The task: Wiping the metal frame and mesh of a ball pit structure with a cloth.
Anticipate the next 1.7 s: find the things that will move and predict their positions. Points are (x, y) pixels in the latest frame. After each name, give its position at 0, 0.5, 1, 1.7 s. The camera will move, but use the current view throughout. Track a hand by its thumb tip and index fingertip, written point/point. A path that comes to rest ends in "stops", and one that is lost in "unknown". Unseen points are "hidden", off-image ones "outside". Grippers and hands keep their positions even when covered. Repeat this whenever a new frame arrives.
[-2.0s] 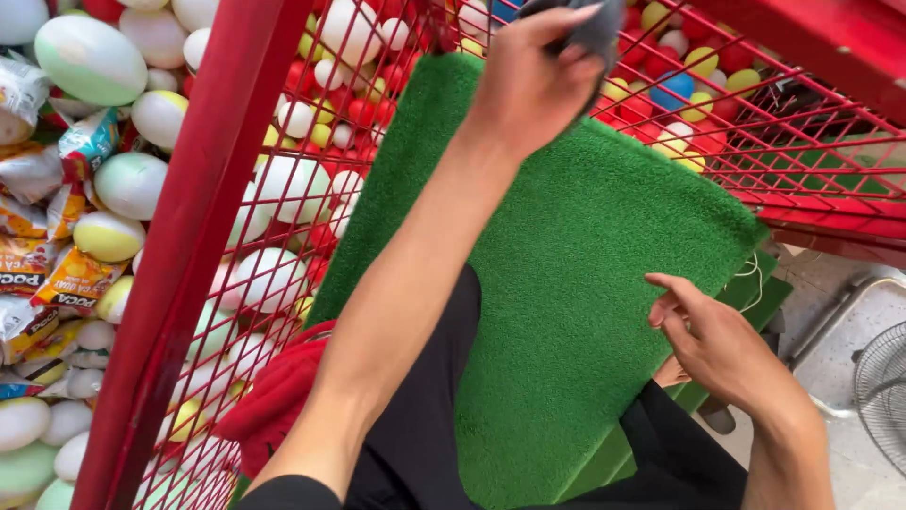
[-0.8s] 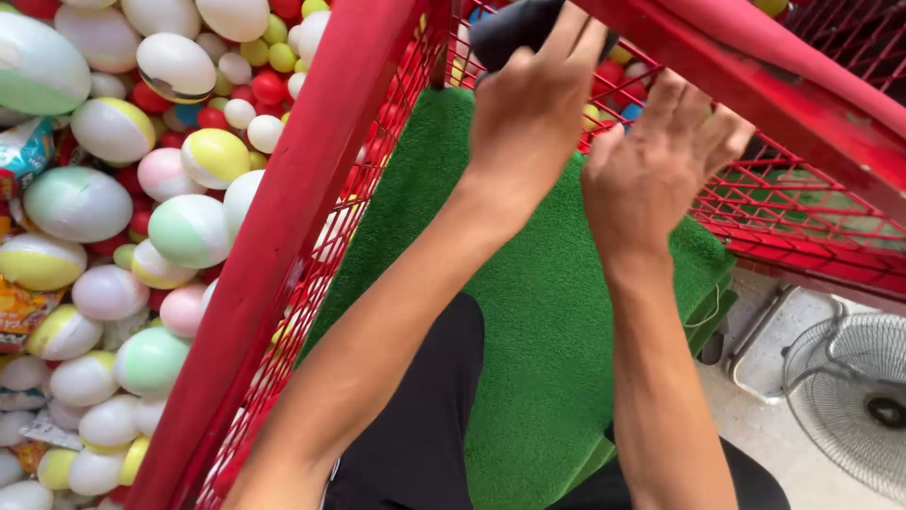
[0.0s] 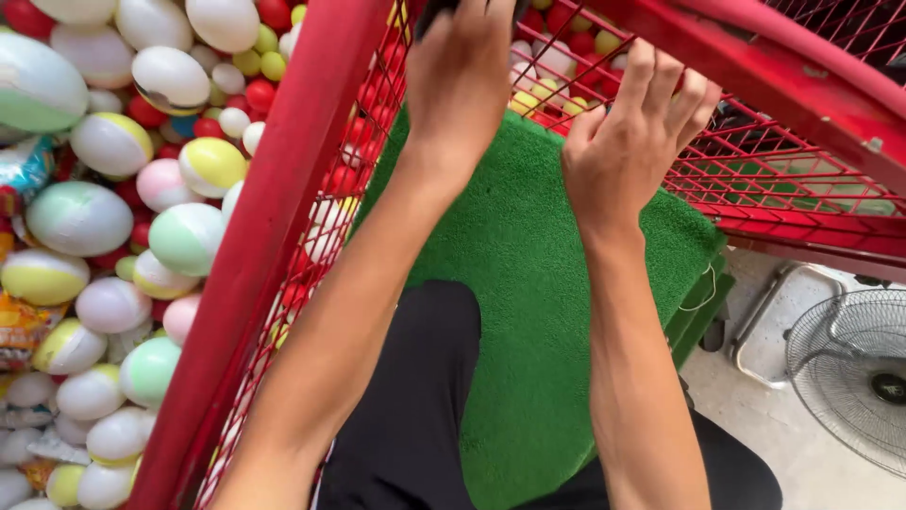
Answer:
dark grey cloth: (436, 11) (449, 39) (556, 72) hidden
left hand: (484, 42)/outside (497, 88)/(504, 15) (527, 56)/(525, 51) unknown
right hand: (610, 124)/(645, 55) (601, 110)/(641, 41) (606, 148)/(638, 54) (593, 91)/(671, 31)

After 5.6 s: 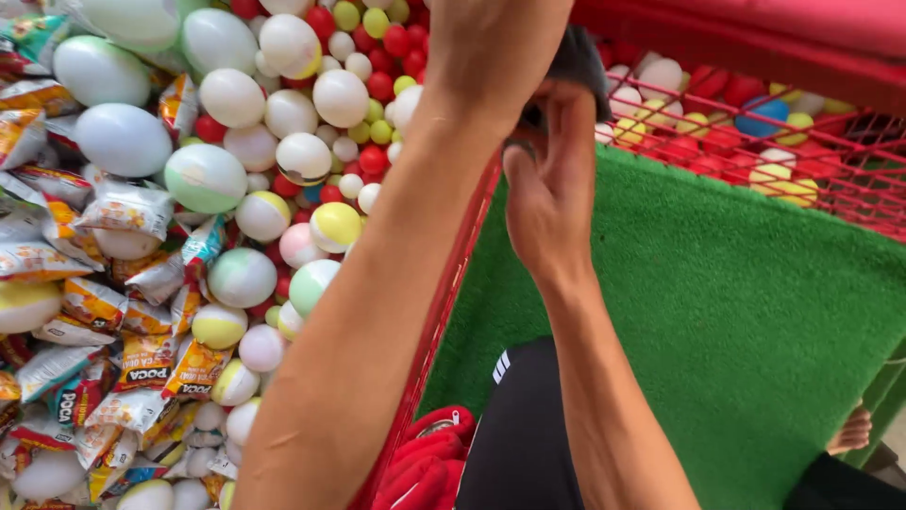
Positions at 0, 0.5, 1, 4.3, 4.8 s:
dark grey cloth: (578, 64) (602, 58) (599, 94) (606, 93) (582, 118)
right hand: (516, 148)/(528, 91) (497, 115)/(544, 71) (510, 151)/(552, 87) (570, 139)/(583, 99) (566, 199)/(567, 137)

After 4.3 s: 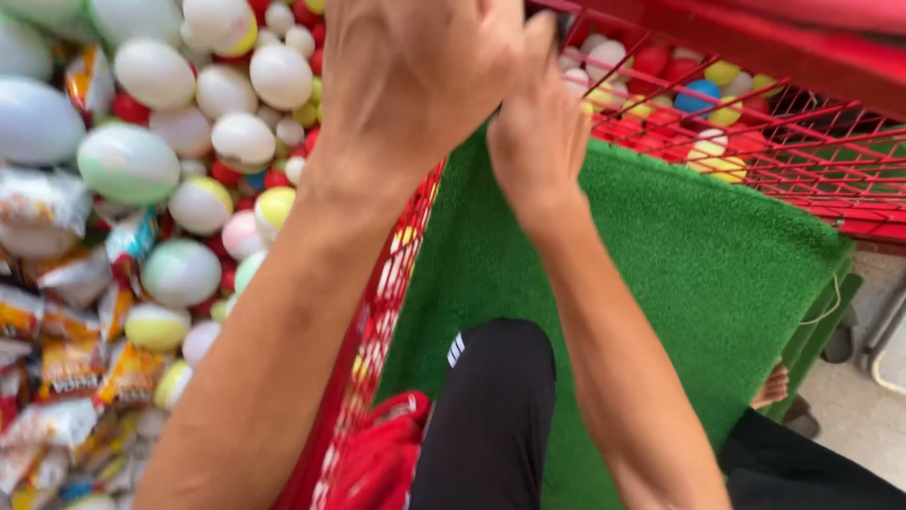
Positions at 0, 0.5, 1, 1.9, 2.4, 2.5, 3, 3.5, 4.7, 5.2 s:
dark grey cloth: (555, 25) (530, 54) (583, 290) (495, 93) (520, 90) (524, 59) (544, 74) (578, 133) (573, 160) (584, 154)
right hand: (517, 79)/(531, 32) (513, 146)/(514, 76) (591, 334)/(597, 272) (595, 286)/(610, 230) (594, 278)/(618, 221) (599, 278)/(619, 221) (598, 276)/(616, 222) (569, 290)/(574, 232) (563, 213)/(566, 195) (620, 247)/(640, 236)

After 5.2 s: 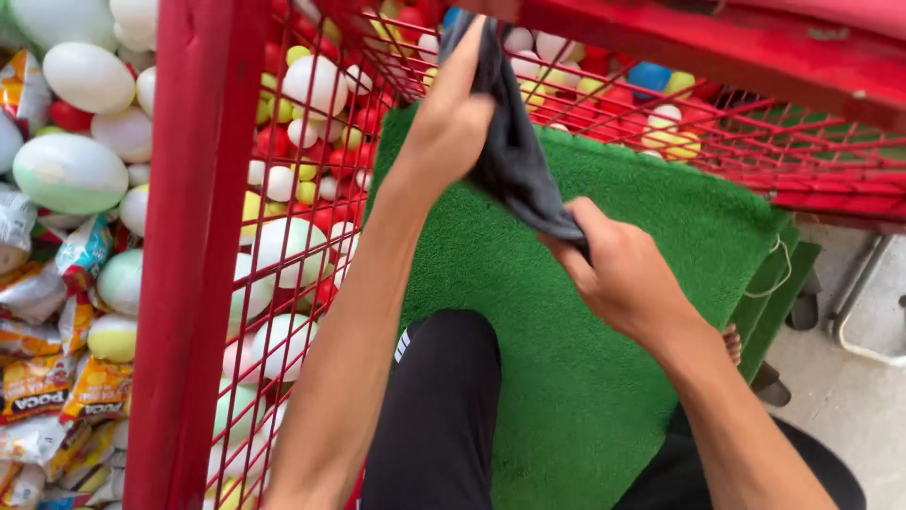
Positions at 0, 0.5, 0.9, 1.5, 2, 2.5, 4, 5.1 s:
dark grey cloth: (510, 149) (519, 152) (540, 143) (549, 147) (518, 115) (532, 74) (541, 88) (526, 217)
left hand: (482, 107)/(499, 2) (479, 162)/(502, 73) (493, 140)/(518, 45) (540, 113)/(557, 27) (516, 79)/(540, 25) (572, 86)/(521, 36) (498, 118)/(501, 120) (511, 331)/(503, 319)
right hand: (548, 241)/(567, 229) (559, 242)/(568, 212) (576, 227)/(583, 197) (562, 238)/(576, 220) (576, 79)/(589, 42) (568, 57)/(570, 31) (516, 223)/(536, 230) (605, 147)/(617, 114)

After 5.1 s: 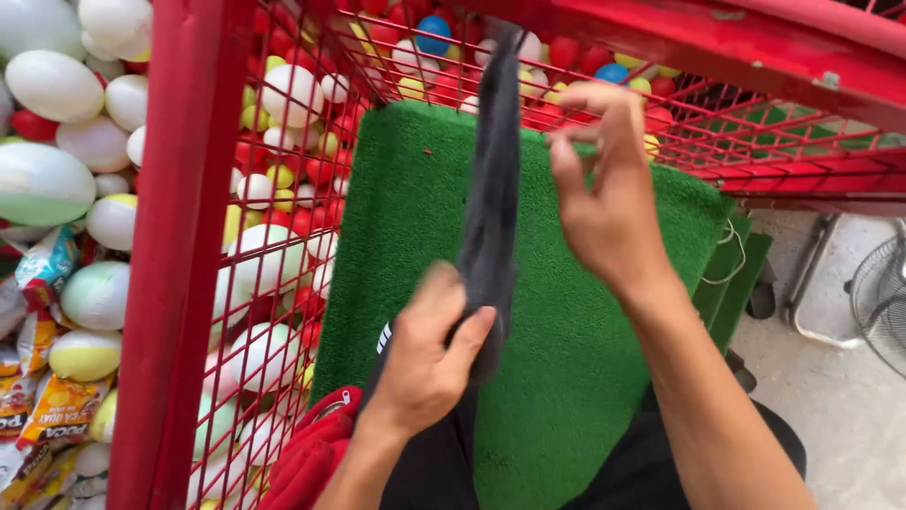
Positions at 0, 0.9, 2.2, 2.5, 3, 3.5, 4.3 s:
dark grey cloth: (493, 205) (506, 82) (524, 189) (532, 128) (543, 101) (526, 117) (535, 99)
left hand: (484, 313)/(477, 304) (537, 141)/(530, 89) (435, 159)/(524, 138) (510, 112)/(516, 74) (523, 98)/(522, 49) (519, 137)/(518, 64) (518, 130)/(523, 50)
right hand: (559, 135)/(567, 104) (565, 233)/(555, 209) (563, 192)/(569, 158) (542, 191)/(543, 187) (548, 194)/(543, 188) (559, 208)/(546, 200) (588, 157)/(585, 135)

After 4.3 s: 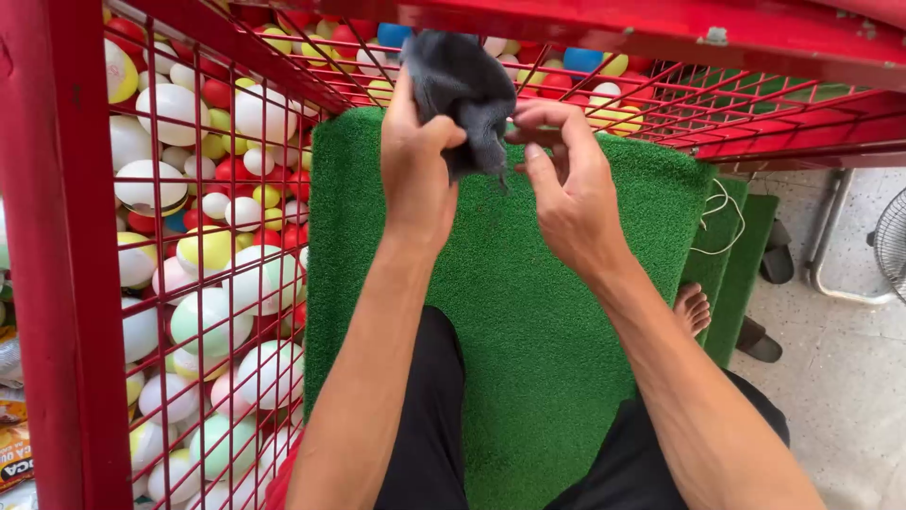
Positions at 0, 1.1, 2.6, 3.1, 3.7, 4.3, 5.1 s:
dark grey cloth: (464, 96) (470, 77) (467, 153) (475, 142) (465, 118) (490, 112) (455, 189)
left hand: (450, 132)/(445, 46) (480, 104)/(411, 61) (465, 236)/(465, 259) (467, 234)/(471, 245) (458, 180)/(468, 179) (504, 102)/(513, 100) (456, 178)/(446, 181)
right hand: (530, 149)/(522, 128) (501, 126)/(518, 123) (509, 105)/(526, 114) (506, 129)/(528, 134) (493, 178)/(494, 160) (551, 158)/(534, 137) (553, 152)/(541, 145)

